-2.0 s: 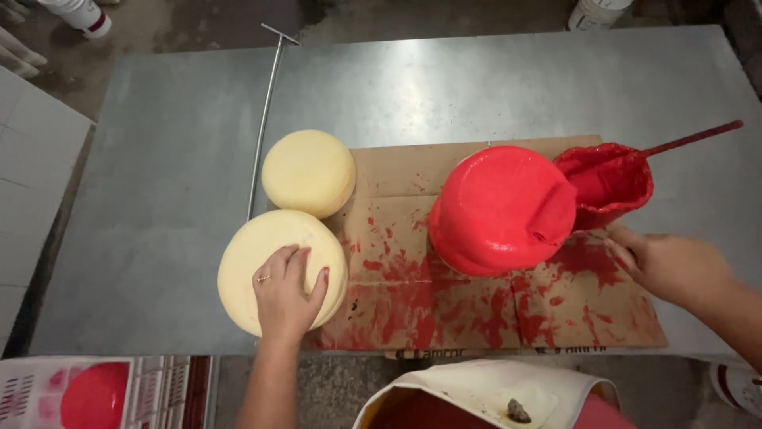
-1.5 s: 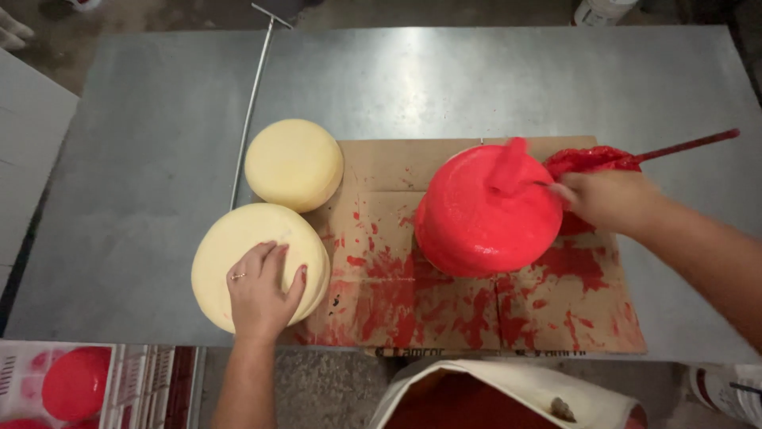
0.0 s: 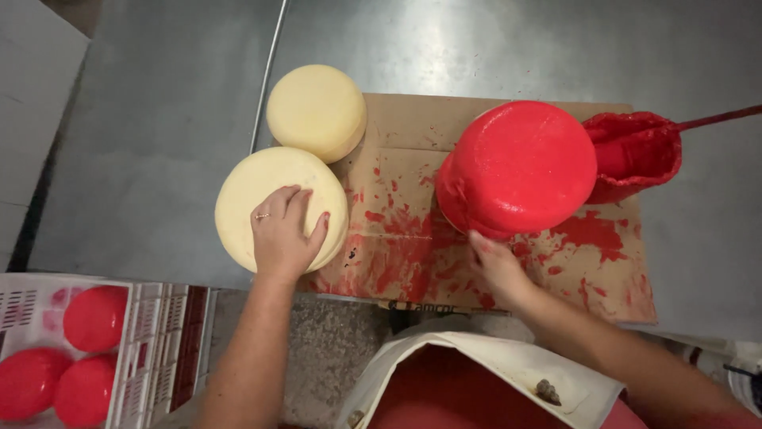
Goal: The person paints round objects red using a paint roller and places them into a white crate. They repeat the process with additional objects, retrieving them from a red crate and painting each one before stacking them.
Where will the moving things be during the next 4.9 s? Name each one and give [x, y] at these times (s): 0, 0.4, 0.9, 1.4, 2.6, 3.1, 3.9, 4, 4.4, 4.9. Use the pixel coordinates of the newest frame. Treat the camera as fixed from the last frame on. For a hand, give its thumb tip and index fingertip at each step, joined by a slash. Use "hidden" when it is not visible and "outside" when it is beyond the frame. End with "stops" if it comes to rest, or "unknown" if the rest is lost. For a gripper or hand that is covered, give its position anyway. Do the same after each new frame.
small paint roller: [464, 205] [534, 242] [642, 153] [508, 219] [450, 181] [433, 192] [613, 154] [611, 169] [568, 186] [565, 177]
right hand: [479, 239]/[478, 258] [555, 284]/[550, 314] [664, 196]/[653, 208] [572, 188]/[565, 182] [465, 152]/[492, 145] [457, 165]/[462, 163] [639, 150]/[649, 187] [651, 190]/[661, 221] [624, 207]/[662, 214] [616, 198]/[645, 201]

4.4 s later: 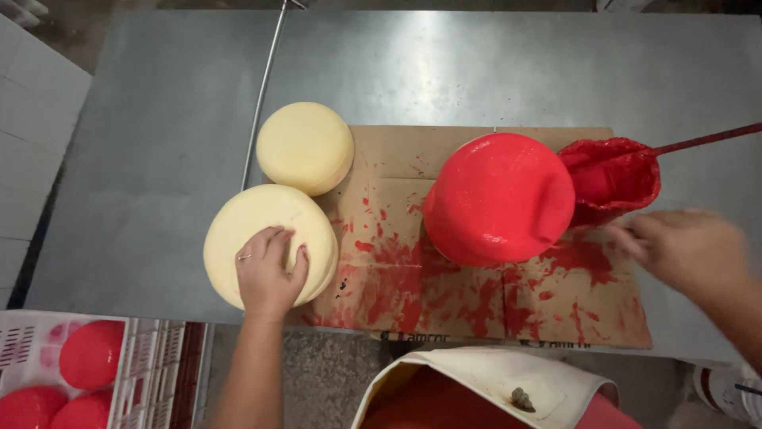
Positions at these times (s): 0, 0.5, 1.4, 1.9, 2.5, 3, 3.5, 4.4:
small paint roller: [551, 212] [548, 203] [603, 241] [438, 228] [572, 210] [565, 221] [559, 180] [578, 207]
right hand: [607, 233]/[645, 239] [598, 224]/[627, 225] [634, 279]/[630, 319] [468, 262]/[464, 273] [586, 256]/[582, 262] [591, 263]/[596, 286] [588, 220]/[585, 238] [589, 242]/[571, 256]

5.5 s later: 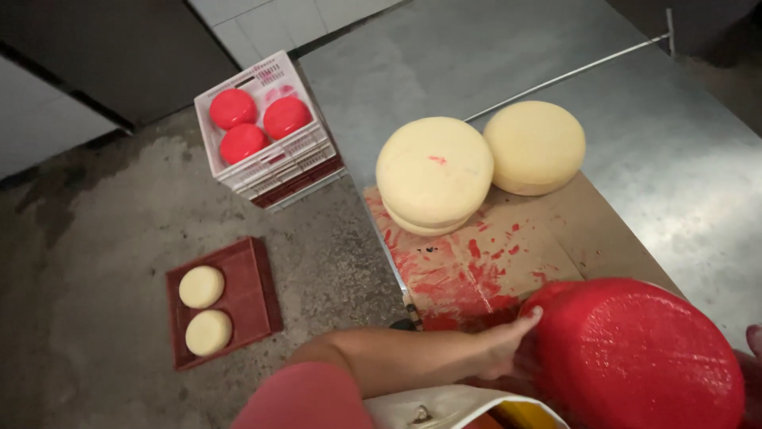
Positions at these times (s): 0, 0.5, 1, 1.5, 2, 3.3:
red-painted cheese wheel: [643, 357] [627, 349] [581, 350] [404, 321] [253, 246] [227, 82]
left hand: [537, 308]/[560, 340] [547, 299]/[557, 329] [500, 291]/[512, 317] [339, 263]/[362, 292] [186, 218]/[222, 234] [195, 91]/[207, 98]

